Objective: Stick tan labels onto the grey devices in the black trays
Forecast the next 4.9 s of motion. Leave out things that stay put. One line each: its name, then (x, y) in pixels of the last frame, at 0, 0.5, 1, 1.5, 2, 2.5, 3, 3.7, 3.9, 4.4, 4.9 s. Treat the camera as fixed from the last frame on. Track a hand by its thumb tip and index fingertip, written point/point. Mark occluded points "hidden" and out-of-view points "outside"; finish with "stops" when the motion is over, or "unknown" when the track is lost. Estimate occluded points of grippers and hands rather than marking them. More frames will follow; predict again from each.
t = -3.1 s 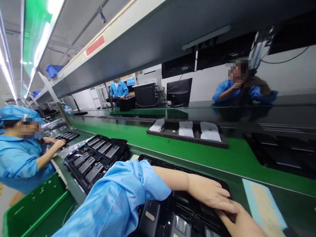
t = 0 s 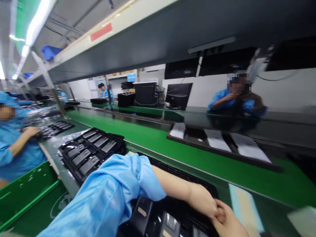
left hand: (210, 215)/(202, 212) (210, 178)/(200, 180) (208, 204)/(199, 202) (202, 199)/(196, 198) (200, 199)/(195, 196) (203, 202)/(198, 200) (204, 202)/(202, 203) (204, 200)/(200, 199) (204, 202)/(198, 200) (204, 204)/(199, 201) (204, 197)/(216, 197)

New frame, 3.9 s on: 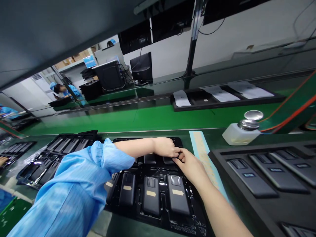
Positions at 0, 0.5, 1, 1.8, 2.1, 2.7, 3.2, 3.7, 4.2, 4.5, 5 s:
left hand: (173, 154)/(170, 155) (174, 155)/(171, 155) (173, 151)/(180, 146) (177, 152)/(183, 148) (175, 151)/(183, 148) (176, 151)/(184, 147) (175, 150)/(183, 147) (164, 151)/(174, 146) (161, 151)/(170, 145) (157, 151)/(166, 144) (143, 175)/(145, 158)

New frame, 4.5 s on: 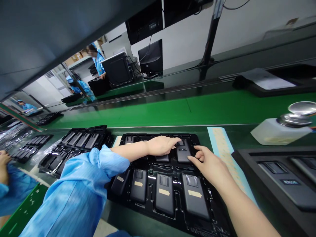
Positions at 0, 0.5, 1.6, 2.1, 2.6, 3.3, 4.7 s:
tan label strip: hidden hidden (247, 210) (207, 147) (205, 149) stops
left hand: (170, 148)/(180, 141) (156, 173)/(158, 156) (165, 204)/(171, 192) (167, 211)/(176, 200) (166, 209)/(175, 199) (169, 179)/(162, 158) (168, 169)/(163, 151)
right hand: (190, 156)/(193, 149) (189, 154)/(192, 150) (250, 215)/(255, 219) (208, 147)/(211, 152) (206, 144)/(207, 145) (163, 150)/(165, 151) (159, 148)/(167, 145)

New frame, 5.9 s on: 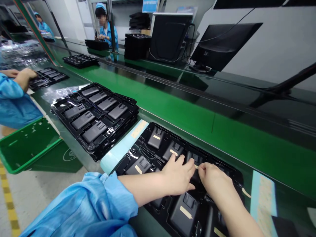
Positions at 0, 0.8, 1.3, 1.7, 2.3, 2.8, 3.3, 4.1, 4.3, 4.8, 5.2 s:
left hand: (196, 187)/(195, 165) (196, 186)/(195, 165) (196, 187)/(195, 165) (196, 186)/(195, 164) (190, 171)/(189, 164) (192, 164)/(190, 165) (192, 162)/(190, 166) (194, 163)/(191, 166) (195, 163)/(191, 166) (193, 161)/(191, 164) (197, 165)/(191, 165)
right hand: (199, 166)/(200, 173) (198, 167)/(198, 172) (206, 171)/(207, 171) (207, 177)/(198, 169) (207, 176)/(195, 166) (212, 178)/(194, 166) (209, 177)/(193, 166) (211, 178)/(194, 167) (212, 179)/(193, 168) (211, 180)/(193, 169) (214, 180)/(195, 170)

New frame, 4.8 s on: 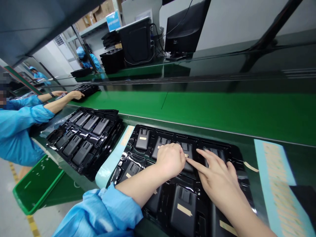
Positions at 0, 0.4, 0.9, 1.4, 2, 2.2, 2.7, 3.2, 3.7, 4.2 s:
tan label strip: (186, 155) hidden hidden hidden hidden hidden hidden hidden hidden (177, 147)
right hand: (202, 166)/(185, 160) (203, 166)/(187, 161) (201, 166)/(186, 158) (202, 166)/(187, 160) (201, 165)/(190, 157) (202, 165)/(192, 157) (201, 166)/(188, 161) stops

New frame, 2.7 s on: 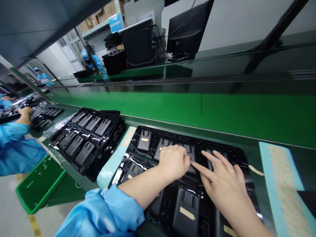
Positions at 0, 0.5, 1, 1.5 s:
left hand: (186, 156)/(184, 159) (184, 156)/(184, 160) (183, 156)/(184, 159) (178, 150)/(178, 154)
right hand: (204, 168)/(191, 163) (208, 173)/(191, 163) stops

